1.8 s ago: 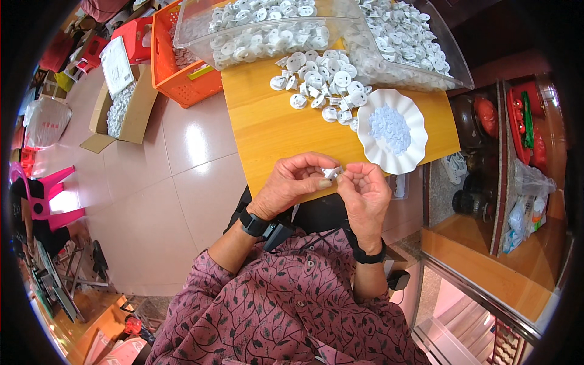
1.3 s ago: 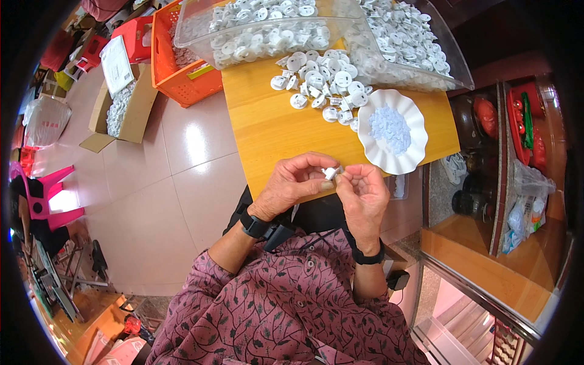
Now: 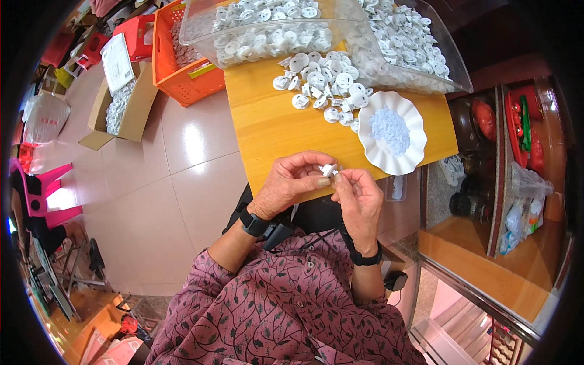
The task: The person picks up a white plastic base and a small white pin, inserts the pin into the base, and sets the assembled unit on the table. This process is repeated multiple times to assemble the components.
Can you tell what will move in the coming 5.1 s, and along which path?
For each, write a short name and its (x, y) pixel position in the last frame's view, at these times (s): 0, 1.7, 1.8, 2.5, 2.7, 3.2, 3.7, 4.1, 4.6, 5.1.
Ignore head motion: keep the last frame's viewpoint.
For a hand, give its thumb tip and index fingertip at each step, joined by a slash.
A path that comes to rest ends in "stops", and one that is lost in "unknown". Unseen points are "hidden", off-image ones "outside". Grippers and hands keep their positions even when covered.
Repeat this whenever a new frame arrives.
white round plastic base: (332, 115) (332, 115) (332, 115) (331, 118) (330, 122) (340, 149) (332, 168) (332, 171) stops
small white pin: hidden (343, 170) (343, 170) (340, 175) (339, 181) (341, 178) (344, 174) (337, 172) hidden hidden
left hand: (324, 181)/(331, 162) (293, 71)/(291, 63) (301, 87)/(301, 81) (328, 126)/(331, 112) (328, 127)/(327, 118) (328, 142)/(336, 141) (316, 162)/(330, 156) (319, 163)/(332, 162) (320, 164)/(332, 162) (321, 167)/(330, 165)
right hand: (338, 176)/(339, 176) (369, 175)/(373, 172) (368, 176)/(372, 173) (344, 195)/(344, 178) (344, 195)/(344, 183) (346, 192)/(351, 188) (344, 181)/(349, 177) (340, 176)/(343, 173) stops

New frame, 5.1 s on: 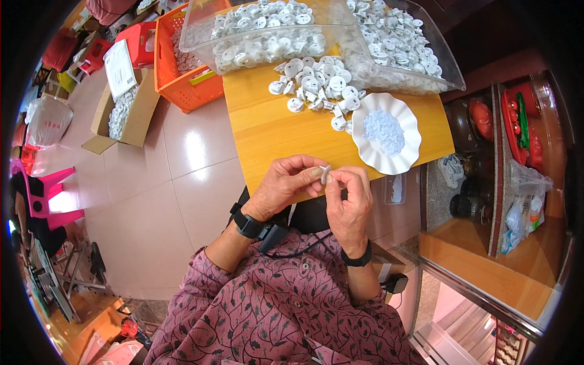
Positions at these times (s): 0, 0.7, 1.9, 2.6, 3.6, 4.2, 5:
white round plastic base: (325, 174) (323, 173) (314, 151) hidden hidden hidden hidden
white round plastic base: (295, 105) (295, 105) (295, 105) (295, 105) (304, 118) (325, 157) (320, 173)
small white pin: hidden hidden hidden hidden hidden (351, 174) (331, 176)
left hand: (316, 168)/(325, 165) (313, 165)/(323, 167) (304, 144)/(313, 148) (266, 31)/(273, 33) (304, 120)/(300, 112) (321, 157)/(327, 150) (306, 169)/(321, 163)
right hand: (331, 178)/(337, 175) (333, 176)/(336, 174) (334, 177)/(335, 174) (368, 157)/(381, 150) (368, 170)/(366, 168) (353, 176)/(354, 171) (334, 178)/(335, 176)

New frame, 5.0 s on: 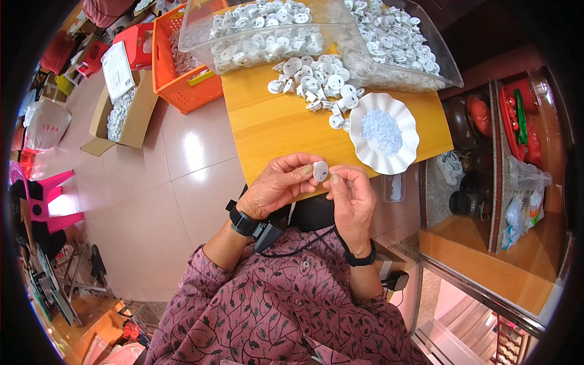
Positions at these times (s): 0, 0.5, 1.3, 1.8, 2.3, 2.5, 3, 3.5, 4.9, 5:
small white pin: (331, 174) (331, 172) (324, 174) (322, 174) (320, 174) (318, 175) (319, 174) (319, 173) hidden hidden
left hand: (306, 167)/(321, 161) (308, 168)/(320, 162) (305, 169)/(318, 164) (303, 168)/(317, 165) (308, 171)/(318, 166) (307, 170)/(315, 168) (305, 168)/(315, 167) (306, 166)/(315, 165) outside/(238, 9) (240, 9)/(246, 17)
right hand: (334, 176)/(335, 174) (334, 177)/(334, 173) (328, 178)/(335, 164) (327, 176)/(332, 165) (325, 178)/(327, 166) (324, 177)/(327, 167) (323, 179)/(326, 178) (321, 176)/(324, 179) (365, 164)/(379, 155) (359, 162)/(382, 149)

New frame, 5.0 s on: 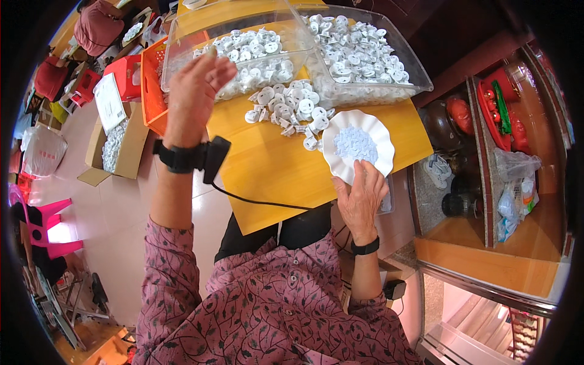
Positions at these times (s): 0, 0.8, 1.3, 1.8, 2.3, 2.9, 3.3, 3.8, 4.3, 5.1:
white round plastic base: (287, 130) (292, 132) (295, 155) (294, 158) (295, 181) (294, 192) stops
small white pin: hidden hidden (339, 185) (330, 189) (322, 188) (313, 191) (315, 188) (310, 193) (301, 195) (301, 192)
left hand: (210, 48)/(218, 54) (290, 136)/(285, 131) (295, 160)/(291, 152) (295, 163)/(294, 153) (294, 189)/(297, 179) (290, 196)/(296, 185) (286, 197)/(291, 185) (288, 201)/(289, 182) stops
right hand: (337, 178)/(358, 164) (347, 184)/(349, 177) (344, 186)/(339, 183) (334, 191)/(333, 186) (325, 191)/(323, 192) (319, 191)/(314, 191) (319, 189)/(312, 188) (315, 192)/(309, 187) (310, 194)/(307, 184) (305, 191)/(309, 181)

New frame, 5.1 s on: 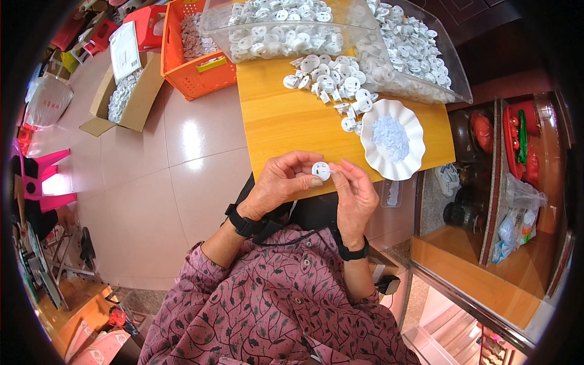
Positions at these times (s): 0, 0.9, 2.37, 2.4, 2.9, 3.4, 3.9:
white round plastic base: (320, 171) (318, 169) (318, 180) (318, 180) (314, 179) (304, 168) (304, 164)
left hand: (317, 180)/(321, 159) (312, 173)/(320, 157) (315, 180)/(318, 178) (315, 181)/(318, 179) (314, 174)/(315, 177) (301, 163)/(305, 164) (297, 159)/(303, 152)
right hand: (337, 171)/(341, 161) (330, 175)/(340, 162) (327, 178)/(336, 169) (327, 178)/(336, 169) (328, 180)/(333, 168) (335, 178)/(336, 169) (327, 198)/(327, 184)

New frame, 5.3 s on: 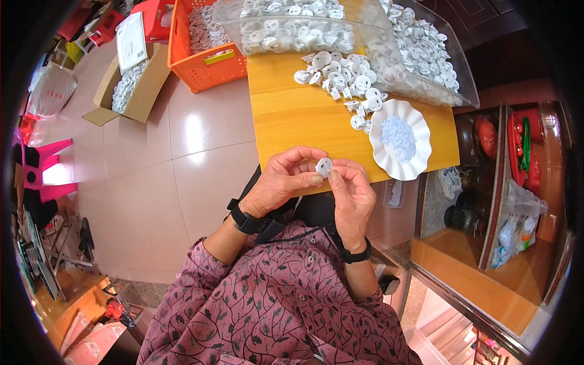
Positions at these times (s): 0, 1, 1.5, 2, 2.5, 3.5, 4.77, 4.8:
white round plastic base: (324, 167) (322, 169) (320, 166) (318, 166) (319, 167) (316, 147) hidden hidden
left hand: (320, 177)/(325, 156) (321, 182)/(327, 164) (317, 174)/(323, 156) (316, 175)/(321, 156) (318, 175)/(323, 158) (312, 155)/(317, 139) (350, 131)/(354, 119) (351, 131)/(356, 119)
right hand: (333, 172)/(334, 172) (329, 175)/(332, 176) (326, 176)/(330, 165) (330, 174)/(332, 169) (328, 173)/(332, 172) (334, 179)/(333, 176) (364, 157)/(382, 148) (364, 158)/(380, 149)

